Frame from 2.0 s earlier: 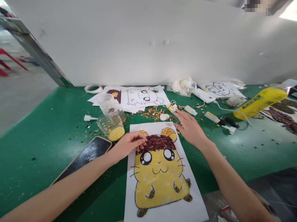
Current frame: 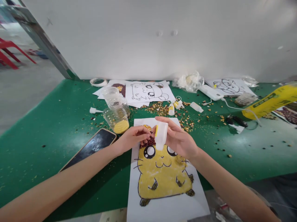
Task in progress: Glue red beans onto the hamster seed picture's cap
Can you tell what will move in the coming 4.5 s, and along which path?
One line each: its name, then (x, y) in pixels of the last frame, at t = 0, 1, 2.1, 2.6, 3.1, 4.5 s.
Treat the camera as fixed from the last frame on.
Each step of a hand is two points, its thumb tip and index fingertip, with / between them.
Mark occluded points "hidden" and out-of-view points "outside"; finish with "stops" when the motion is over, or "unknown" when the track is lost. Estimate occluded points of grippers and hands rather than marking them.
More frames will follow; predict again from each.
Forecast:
small white glue bottle with yellow label: (161, 134) (172, 121) (155, 136) (156, 136) (176, 115) (207, 117)
left hand: (153, 136)/(150, 138) (152, 135)/(151, 136) (148, 137)/(150, 142) (146, 137)/(147, 145) (151, 141)/(154, 143) (148, 136)/(149, 140)
right hand: (166, 128)/(157, 119) (173, 117)/(168, 116) (160, 129)/(164, 132) (159, 130)/(165, 132) (176, 118)/(182, 119) (155, 130)/(149, 133)

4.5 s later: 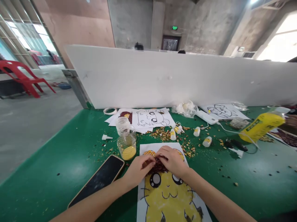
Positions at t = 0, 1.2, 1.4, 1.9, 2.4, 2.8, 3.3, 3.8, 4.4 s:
left hand: (156, 162)/(156, 166) (155, 160)/(157, 162) (155, 161)/(156, 162) (155, 161)/(156, 162) (155, 161)/(157, 162) (154, 159)/(156, 162) (153, 156)/(155, 160) (151, 156)/(151, 164) (148, 160)/(144, 168)
right hand: (161, 156)/(156, 159) (160, 156)/(155, 159) (161, 156)/(155, 158) (161, 158)/(156, 159) (160, 153)/(159, 148) (174, 138)/(173, 132) (163, 146)/(153, 151) (159, 161)/(148, 155) (160, 160)/(148, 158)

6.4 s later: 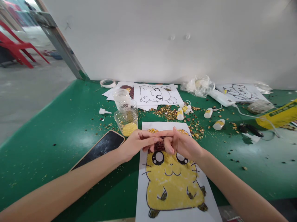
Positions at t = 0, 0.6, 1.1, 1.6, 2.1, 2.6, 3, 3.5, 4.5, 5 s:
left hand: (159, 139)/(162, 141) (161, 140)/(162, 146) (160, 140)/(150, 143) (156, 136)/(158, 140) (152, 138)/(150, 146) (153, 141)/(150, 147) (152, 142)/(151, 147) (152, 140)/(153, 144) stops
right hand: (171, 127)/(155, 134) (172, 127)/(154, 133) (169, 126)/(156, 133) (166, 131)/(154, 136) (160, 144)/(150, 138) (164, 139)/(154, 146) (164, 136)/(153, 139) stops

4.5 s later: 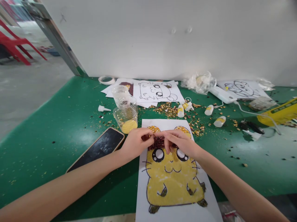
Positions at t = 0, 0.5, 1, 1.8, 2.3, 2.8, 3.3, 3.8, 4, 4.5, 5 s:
left hand: (153, 136)/(153, 142) (153, 137)/(155, 141) (152, 138)/(154, 142) (158, 138)/(158, 146) (157, 135)/(160, 140) (157, 138)/(161, 141) (157, 138)/(159, 145) (157, 136)/(160, 141) (157, 136)/(161, 141) (158, 138)/(158, 147) (157, 137)/(159, 145)
right hand: (162, 133)/(153, 136) (164, 131)/(155, 137) (163, 130)/(157, 138) (160, 139)/(160, 141) (163, 135)/(159, 135) (162, 137)/(162, 137) (162, 138)/(163, 139) (164, 137)/(163, 137) (163, 136)/(162, 137) (164, 139)/(162, 140) (165, 138)/(163, 139)

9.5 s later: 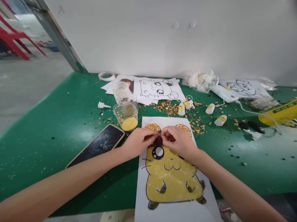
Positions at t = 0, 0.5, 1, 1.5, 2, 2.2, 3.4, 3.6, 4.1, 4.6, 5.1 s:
left hand: (157, 135)/(159, 142) (158, 135)/(157, 143) (158, 137)/(156, 145) (158, 135)/(159, 141) (158, 135)/(158, 143) (159, 136)/(156, 145) (158, 135)/(163, 137) (158, 136)/(162, 140) (158, 138)/(160, 141) (159, 136)/(162, 143) (159, 136)/(164, 138)

